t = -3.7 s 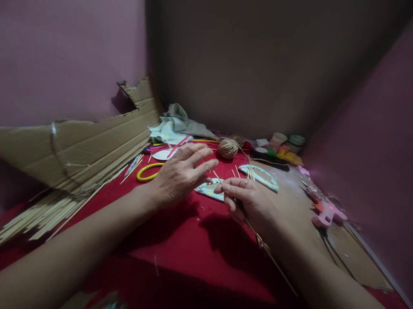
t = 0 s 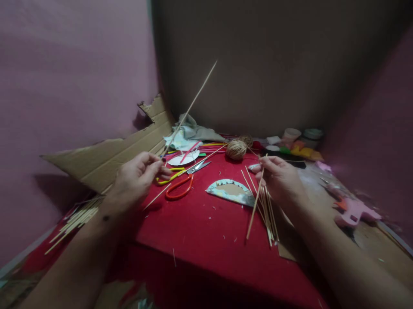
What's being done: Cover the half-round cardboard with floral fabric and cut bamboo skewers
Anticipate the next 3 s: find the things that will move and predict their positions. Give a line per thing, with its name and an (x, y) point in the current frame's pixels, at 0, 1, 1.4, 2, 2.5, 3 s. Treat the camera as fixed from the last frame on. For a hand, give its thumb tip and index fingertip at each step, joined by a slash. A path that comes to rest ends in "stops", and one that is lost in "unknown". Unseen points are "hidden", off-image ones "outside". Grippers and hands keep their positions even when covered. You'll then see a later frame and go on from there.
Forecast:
long bamboo skewer: (187, 113) (276, 123) (268, 127) (264, 117) (253, 140) (249, 148)
short cut bamboo stick: (257, 198) (255, 171) (251, 170) (248, 169) (243, 173) (243, 172)
left hand: (164, 161)/(165, 165) (237, 206)/(239, 210) (238, 202)/(236, 209) (239, 205)/(238, 210) (235, 206)/(234, 208) (232, 203)/(235, 207)
right hand: (259, 158)/(264, 161) (258, 159)/(254, 157) (251, 164)/(246, 159) (246, 165)/(244, 162) (242, 163)/(240, 160) (245, 168)/(236, 162)

